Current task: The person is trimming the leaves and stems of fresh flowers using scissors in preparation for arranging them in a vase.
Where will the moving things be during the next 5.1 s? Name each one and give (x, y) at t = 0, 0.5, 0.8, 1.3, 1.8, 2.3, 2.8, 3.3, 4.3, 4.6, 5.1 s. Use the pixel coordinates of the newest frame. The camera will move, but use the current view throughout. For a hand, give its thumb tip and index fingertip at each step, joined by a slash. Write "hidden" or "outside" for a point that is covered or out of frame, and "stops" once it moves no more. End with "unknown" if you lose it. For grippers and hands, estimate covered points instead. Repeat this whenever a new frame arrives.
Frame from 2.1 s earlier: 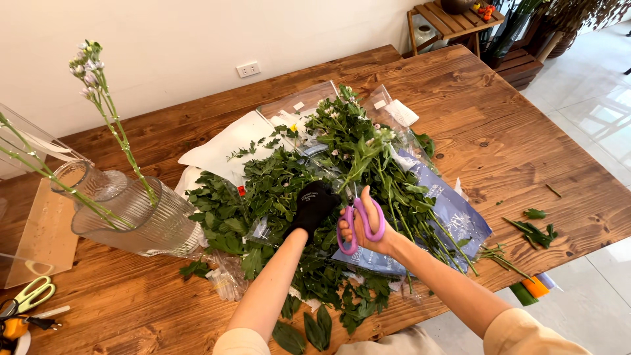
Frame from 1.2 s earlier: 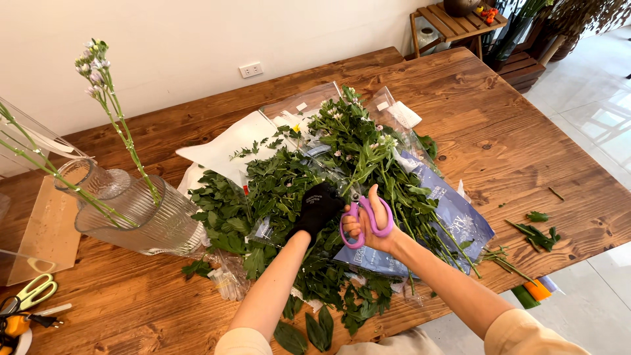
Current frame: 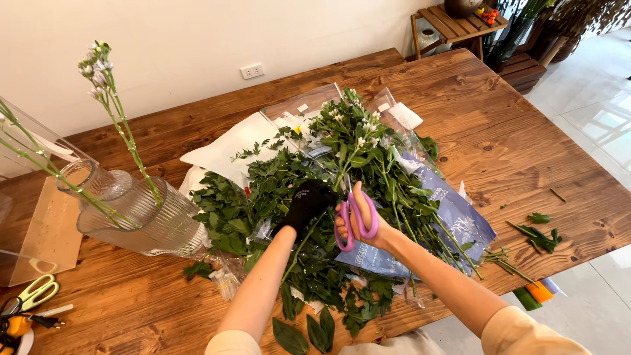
purple-handled scissors: (354, 211) (354, 209) (356, 208) (360, 214) (357, 213) (353, 214) (355, 211) (354, 209) (368, 235) (362, 231) (351, 223)
long flower stem with pale purple blossoms: (320, 217) (322, 213) (322, 213) (315, 227) (309, 232) (306, 229) (308, 229) (305, 226) (321, 208) (314, 215) (316, 230)
left hand: (334, 199)/(335, 202) (333, 196)/(330, 200) (335, 197)/(331, 200) (325, 209)/(330, 208) (316, 206)/(325, 207) (327, 199)/(326, 200) (328, 200)/(327, 203) (323, 201)/(325, 201) (333, 201)/(325, 200) (325, 195)/(326, 196) (325, 198)/(323, 203)
right hand: (359, 182)/(337, 210) (367, 178)/(336, 205) (362, 179)/(339, 206) (362, 187)/(342, 217) (358, 187)/(338, 214) (358, 187)/(336, 216) (360, 184)/(338, 211) (362, 178)/(335, 208) (365, 206)/(352, 235) (352, 209)/(346, 233) (339, 208)/(340, 226)

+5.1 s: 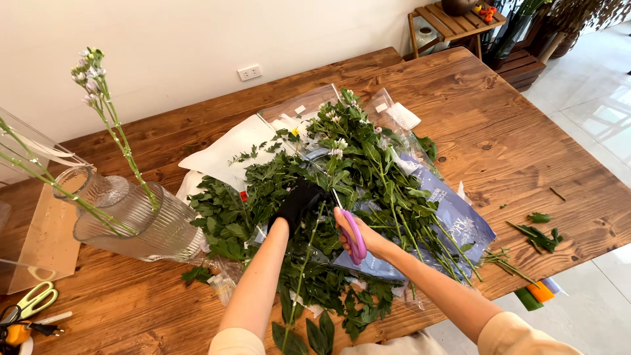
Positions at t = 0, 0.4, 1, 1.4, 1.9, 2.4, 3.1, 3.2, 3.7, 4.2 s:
purple-handled scissors: (348, 226) (346, 225) (352, 223) (355, 217) (356, 215) (360, 208) (351, 220) (351, 220) (357, 214) (362, 214)
long flower stem with pale purple blossoms: (314, 233) (315, 230) (310, 220) (311, 217) (313, 210) (314, 217) (314, 210) stops
left hand: (322, 201)/(320, 205) (327, 193)/(327, 196) (329, 187)/(322, 191) (332, 189)/(323, 192) (332, 185)/(322, 191) (332, 194)/(326, 194) (330, 186)/(320, 189) (332, 186)/(322, 187) (331, 190)/(324, 188) (329, 189)/(320, 191)
right hand: (336, 211)/(337, 229) (338, 202)/(333, 225) (346, 197)/(338, 224) (348, 191)/(338, 218) (351, 190)/(340, 216) (358, 183)/(343, 207) (341, 198)/(337, 221) (342, 194)/(336, 221) (354, 185)/(338, 217) (356, 188)/(345, 214)

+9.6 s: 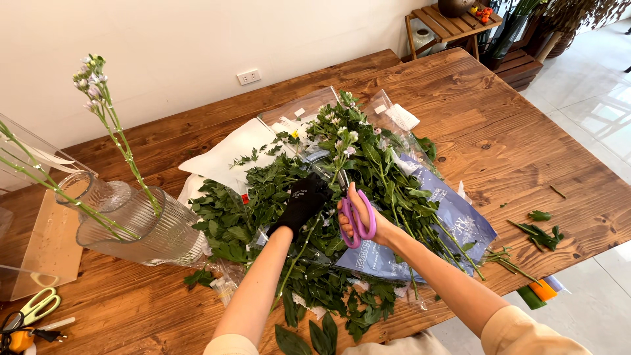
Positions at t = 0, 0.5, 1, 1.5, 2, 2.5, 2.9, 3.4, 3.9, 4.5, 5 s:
purple-handled scissors: (353, 208) (357, 210) (358, 207) (359, 205) (360, 206) (359, 201) (368, 210) (360, 208) stops
long flower stem with pale purple blossoms: (317, 219) (316, 219) (315, 220) (317, 221) (316, 221) (314, 220) (307, 225) (313, 230) (313, 241) stops
right hand: (352, 181)/(337, 208) (358, 183)/(339, 211) (366, 176)/(338, 205) (368, 174)/(340, 202) (364, 176)/(341, 206) (358, 178)/(343, 202) (369, 185)/(352, 210) (359, 183)/(344, 208) stops

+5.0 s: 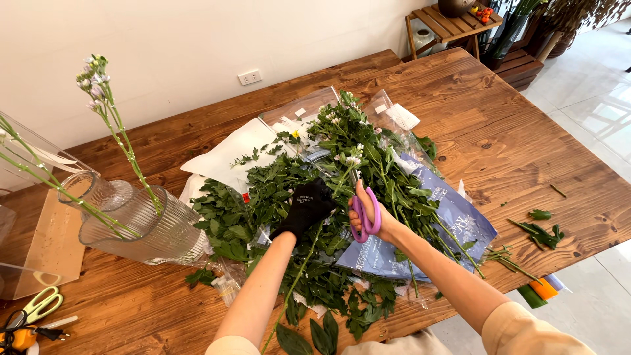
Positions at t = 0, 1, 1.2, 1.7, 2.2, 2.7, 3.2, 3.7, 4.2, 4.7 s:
purple-handled scissors: (363, 204) (364, 203) (363, 206) (367, 206) (366, 204) (370, 199) (371, 198) (373, 196) (389, 184) (378, 191)
long flower stem with pale purple blossoms: (314, 241) (311, 241) (308, 241) (312, 235) (312, 236) (311, 234) (314, 235) (312, 234) (308, 226) (307, 222)
right hand: (360, 180)/(349, 204) (369, 176)/(348, 203) (363, 180)/(348, 208) (366, 178)/(351, 205) (365, 177)/(351, 205) (380, 170)/(353, 199) (382, 170)/(354, 196) (381, 167)/(357, 194) (405, 157)/(376, 177) (384, 161)/(358, 188)

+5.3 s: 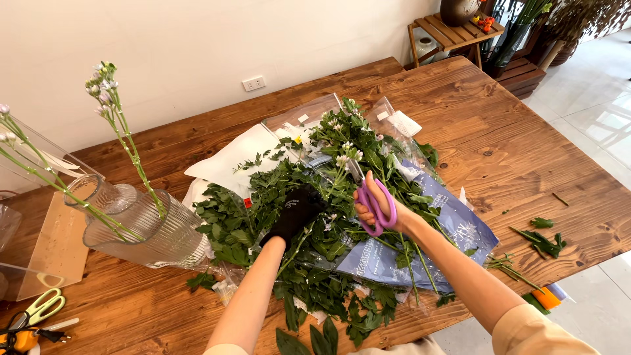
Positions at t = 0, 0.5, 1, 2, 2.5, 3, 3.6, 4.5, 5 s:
purple-handled scissors: (372, 198) (372, 196) (373, 193) (369, 191) (368, 191) (382, 188) (375, 213) (362, 242) (357, 219)
long flower stem with pale purple blossoms: (310, 228) (310, 234) (311, 234) (310, 246) (308, 247) (304, 242) (274, 176) (258, 169) (239, 134)
left hand: (323, 206)/(318, 207) (326, 207)/(320, 209) (327, 210)/(321, 210) (323, 217)/(325, 216) (328, 213)/(324, 211) (317, 213)/(319, 207) (260, 126)/(270, 129) (222, 134)/(226, 135) (220, 111)/(222, 110)
right hand: (370, 170)/(354, 197) (347, 195)/(369, 200) (350, 196)/(377, 194) (351, 199)/(378, 191) (359, 200)/(378, 188) (363, 178)/(375, 191) (361, 196)/(363, 216) (349, 214)/(348, 247) (339, 205)/(343, 224)

